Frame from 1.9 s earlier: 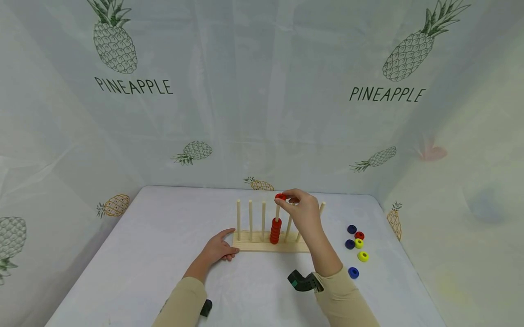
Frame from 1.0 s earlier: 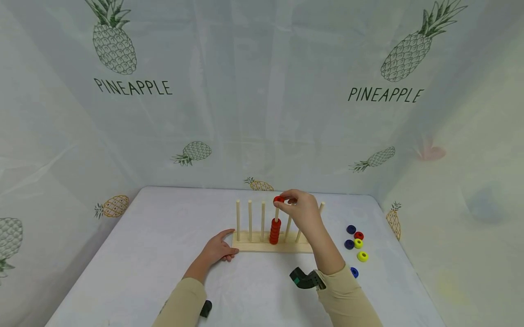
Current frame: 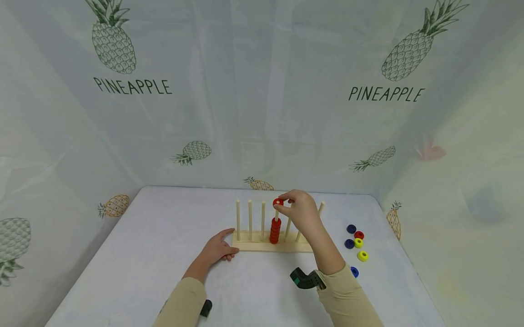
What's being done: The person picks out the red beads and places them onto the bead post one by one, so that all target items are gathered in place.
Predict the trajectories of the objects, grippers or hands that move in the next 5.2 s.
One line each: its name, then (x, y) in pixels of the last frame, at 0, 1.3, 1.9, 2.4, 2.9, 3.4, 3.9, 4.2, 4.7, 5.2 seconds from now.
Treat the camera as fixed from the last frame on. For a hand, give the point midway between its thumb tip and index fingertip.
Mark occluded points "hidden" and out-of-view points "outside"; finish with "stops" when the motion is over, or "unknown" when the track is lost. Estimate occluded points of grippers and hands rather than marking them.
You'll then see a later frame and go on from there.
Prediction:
red bead: (278, 203) (277, 216) stops
right hand: (277, 206) (285, 205) (301, 209) (316, 214) (328, 218) (338, 222) (348, 226) (351, 228) (356, 233) (359, 235)

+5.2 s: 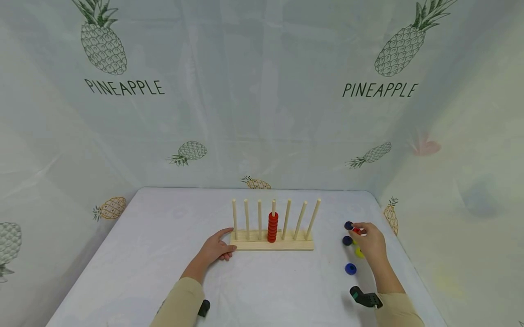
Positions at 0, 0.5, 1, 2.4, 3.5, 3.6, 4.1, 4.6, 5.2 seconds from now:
red bead: (357, 231) (357, 231) (357, 231) (357, 230) (355, 227) (354, 226) (348, 225) (340, 224) (337, 225)
right hand: (356, 232) (358, 233) (358, 234) (359, 235) (355, 230) (354, 230) (350, 229) (343, 228) (340, 228)

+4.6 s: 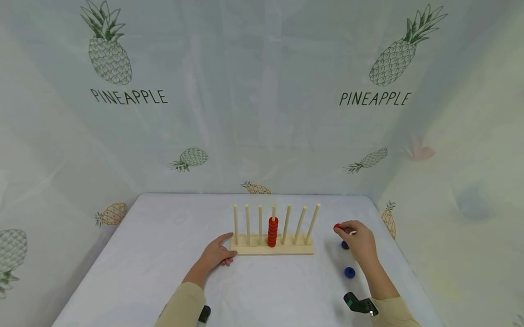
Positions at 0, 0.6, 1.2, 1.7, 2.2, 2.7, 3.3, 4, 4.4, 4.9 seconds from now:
red bead: (338, 227) (335, 228) (326, 225) (316, 220) (301, 214) (295, 208) (287, 205) (281, 204) (279, 203) (276, 201)
right hand: (341, 232) (338, 231) (329, 230) (318, 225) (302, 219) (295, 213) (287, 209) (281, 206) (278, 205) (275, 204)

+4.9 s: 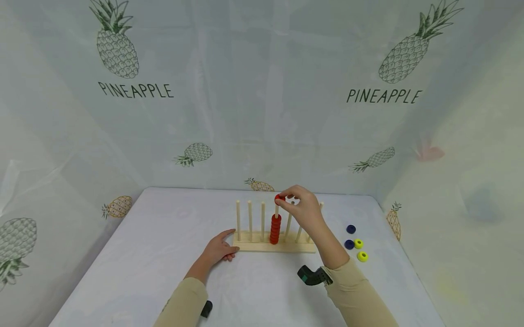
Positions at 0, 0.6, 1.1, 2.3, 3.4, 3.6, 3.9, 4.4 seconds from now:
red bead: (280, 198) (278, 199) (278, 200) (278, 203) (277, 213) stops

